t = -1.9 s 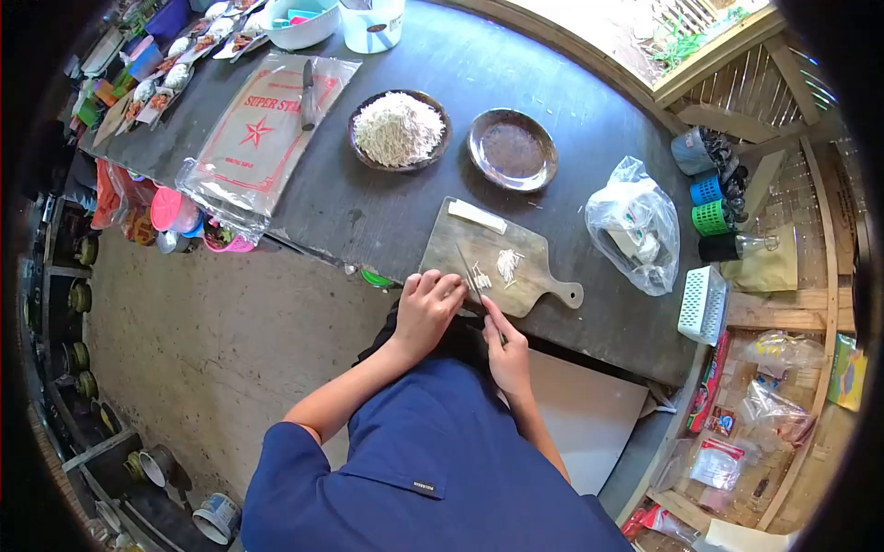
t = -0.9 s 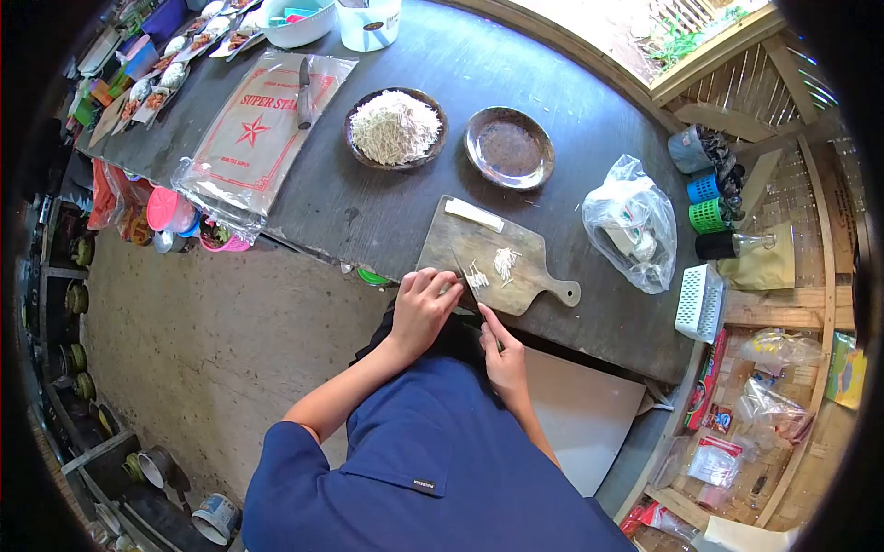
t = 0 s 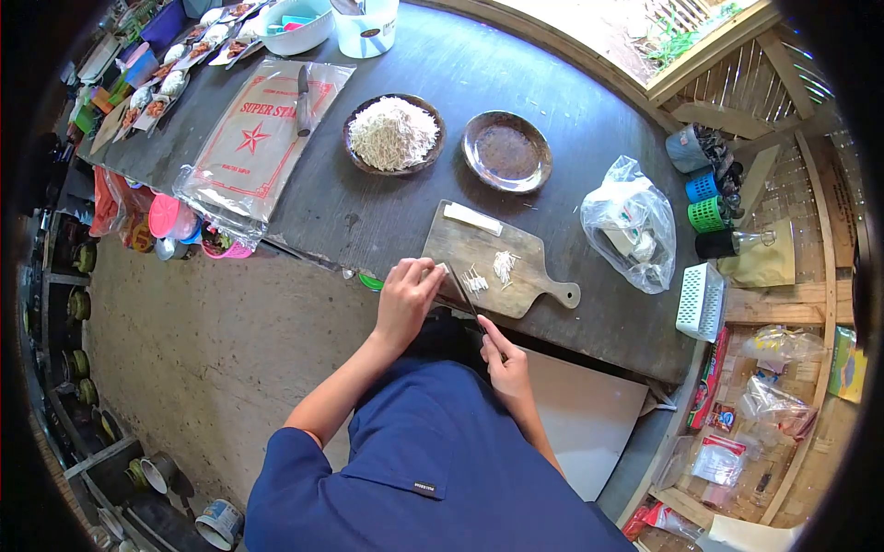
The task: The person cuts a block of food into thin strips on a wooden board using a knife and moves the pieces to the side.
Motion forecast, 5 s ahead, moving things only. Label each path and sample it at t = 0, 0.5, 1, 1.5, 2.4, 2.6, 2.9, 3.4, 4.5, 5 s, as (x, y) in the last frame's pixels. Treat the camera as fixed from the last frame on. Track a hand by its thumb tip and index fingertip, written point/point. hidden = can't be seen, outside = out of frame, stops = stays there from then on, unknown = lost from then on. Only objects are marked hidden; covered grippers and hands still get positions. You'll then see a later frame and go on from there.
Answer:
left hand: (439, 283)/(440, 269) (459, 293)/(461, 282) (465, 302)/(469, 289) (465, 302)/(467, 291) (465, 304)/(468, 290) (465, 305)/(468, 291) (462, 305)/(467, 291) stops

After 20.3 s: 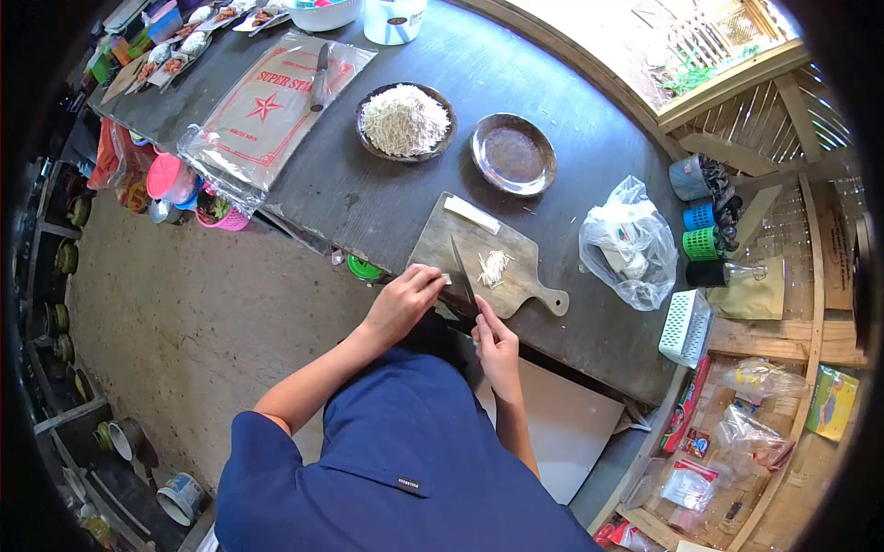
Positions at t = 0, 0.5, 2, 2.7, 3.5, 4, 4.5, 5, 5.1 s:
small white food block: (446, 279) hidden hidden hidden (465, 279) (465, 280) (465, 280) hidden hidden
left hand: (434, 297)/(444, 280) (458, 300)/(465, 285) stops

